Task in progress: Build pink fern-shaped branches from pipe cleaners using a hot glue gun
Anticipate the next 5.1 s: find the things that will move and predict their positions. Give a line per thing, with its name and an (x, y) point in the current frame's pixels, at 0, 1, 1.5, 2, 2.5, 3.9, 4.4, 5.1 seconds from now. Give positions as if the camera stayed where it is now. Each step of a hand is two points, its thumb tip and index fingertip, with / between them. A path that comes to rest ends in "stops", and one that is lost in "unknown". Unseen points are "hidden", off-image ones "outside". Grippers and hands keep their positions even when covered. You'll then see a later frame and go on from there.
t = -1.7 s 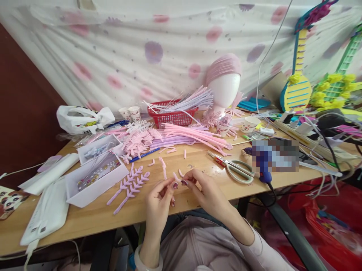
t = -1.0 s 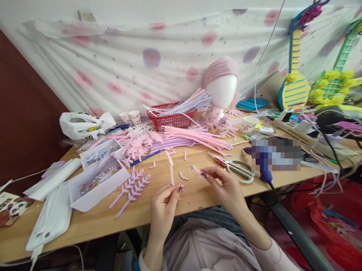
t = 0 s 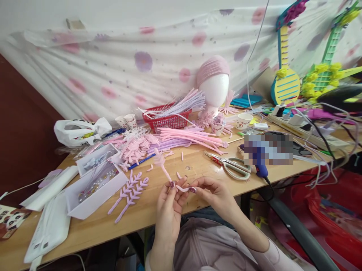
pink pipe cleaner fern branch: (161, 163) (171, 161) (175, 160) (166, 163) (174, 160) (178, 164) (179, 164) (177, 168)
short pink pipe cleaner piece: (183, 189) (187, 171) (186, 183) (186, 184) (186, 167) (180, 170) hidden hidden
left hand: (176, 183)/(174, 183) (180, 185)/(181, 187) (177, 184)/(179, 183) (180, 184)/(180, 187) (180, 184)/(181, 185) (182, 186)/(184, 188) (185, 187)/(187, 188) (181, 185)/(182, 193)
right hand: (191, 188)/(190, 188) (197, 169)/(196, 171) (192, 179)/(192, 182) (193, 178)/(193, 181) (196, 165)/(195, 166) (189, 168)/(190, 164) (181, 178)/(182, 183) (187, 174)/(186, 174)

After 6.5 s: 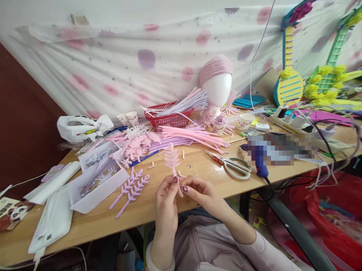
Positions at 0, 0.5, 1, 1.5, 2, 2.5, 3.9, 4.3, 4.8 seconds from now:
pink pipe cleaner fern branch: (172, 160) (169, 161) (164, 163) (168, 161) (173, 161) (184, 163) stops
right hand: (184, 188)/(183, 192) (183, 192)/(181, 194) (187, 189)/(184, 196) (184, 194)/(181, 205) (249, 180)/(273, 199) (189, 171)/(187, 169) (190, 171)/(190, 174) (191, 169)/(190, 165) (191, 169)/(191, 168)

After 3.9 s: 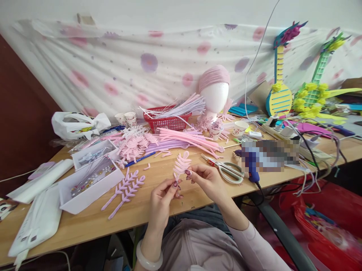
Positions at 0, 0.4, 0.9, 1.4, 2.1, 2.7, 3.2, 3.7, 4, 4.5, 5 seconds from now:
pink pipe cleaner fern branch: (181, 166) (179, 166) (180, 166) (180, 166) (181, 167) (181, 166) (172, 162) (172, 161) (167, 161) (171, 163) (170, 162)
blue hot glue gun: (251, 161) (251, 161) (251, 161) (251, 161) (251, 161) (251, 161) (249, 160) (264, 153) (219, 186) (195, 186) (195, 186)
left hand: (178, 184)/(180, 181) (178, 184)/(181, 181) (179, 186)/(182, 182) (178, 185)/(180, 182) (178, 186)/(179, 184) (179, 186)/(179, 183) (174, 182)/(175, 179) (173, 180)/(175, 179) (169, 178)/(172, 178) (170, 179)/(173, 183) (170, 178)/(173, 185)
right hand: (186, 173)/(186, 176) (187, 171)/(186, 167) (188, 171)/(187, 170) (191, 171)/(187, 168) (190, 166)/(189, 168) (199, 169)/(197, 172) (240, 162)/(254, 163) (253, 157)/(252, 162) (207, 186)/(208, 185) (187, 189)/(197, 194) (188, 188)/(200, 194)

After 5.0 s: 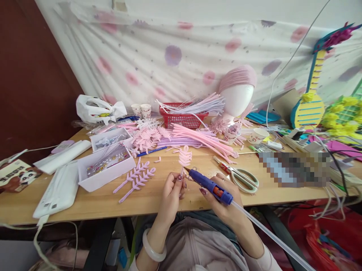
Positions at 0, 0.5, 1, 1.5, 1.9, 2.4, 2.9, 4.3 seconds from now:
pink pipe cleaner fern branch: (184, 159) (185, 159) (185, 158) (175, 157) (172, 157) (173, 156) stops
blue hot glue gun: (210, 187) (210, 187) (241, 176) (268, 167) (271, 171) stops
short pink pipe cleaner piece: (189, 177) (189, 177) (189, 177) (189, 177) (189, 177) (186, 178) (183, 184) (188, 185)
right hand: (201, 188)/(213, 196) (201, 189)/(211, 196) (233, 177)/(236, 184) (262, 169)/(270, 178) (206, 180)/(207, 179) (195, 180)/(191, 184) (195, 186)/(186, 187) (196, 184)/(193, 187)

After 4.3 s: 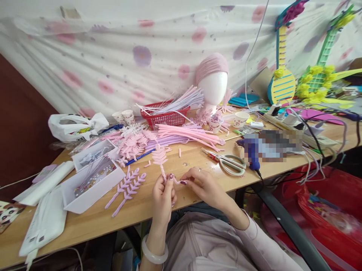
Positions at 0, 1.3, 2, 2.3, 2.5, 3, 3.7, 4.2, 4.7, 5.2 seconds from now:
pink pipe cleaner fern branch: (160, 158) (160, 158) (165, 156) (166, 157) (168, 157) (168, 157) (169, 157) (171, 157) stops
short pink pipe cleaner piece: (178, 182) (180, 178) (171, 167) (169, 165) (169, 165) (170, 165) hidden hidden hidden hidden
right hand: (184, 180)/(182, 184) (187, 173)/(189, 177) (180, 162)/(180, 166) (177, 162)/(178, 164) (177, 161)/(177, 164) (177, 161)/(178, 164) (180, 162)/(179, 165) (178, 164)/(176, 166) (178, 165)/(176, 167) (180, 165)/(180, 169)

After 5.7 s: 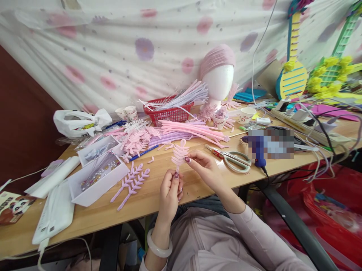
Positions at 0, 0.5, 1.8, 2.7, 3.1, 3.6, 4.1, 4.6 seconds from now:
pink pipe cleaner fern branch: (180, 155) (180, 155) (149, 163) (169, 163) (175, 162) stops
short pink pipe cleaner piece: (183, 149) (183, 149) (183, 149) (188, 157) (194, 167) (202, 173) (198, 174) (199, 177)
left hand: (178, 173)/(181, 179) (177, 173)/(181, 179) (159, 174)/(166, 179) (169, 180)/(170, 188) (191, 183)/(183, 165) (206, 184)/(200, 161) (198, 177)/(195, 172) (194, 179)/(198, 178)
right hand: (186, 160)/(184, 161) (185, 162)/(183, 163) (200, 153)/(200, 152) (189, 156)/(190, 160) (197, 166)/(201, 163) (203, 171)/(207, 168) (203, 172)/(206, 170) (204, 176)/(205, 174)

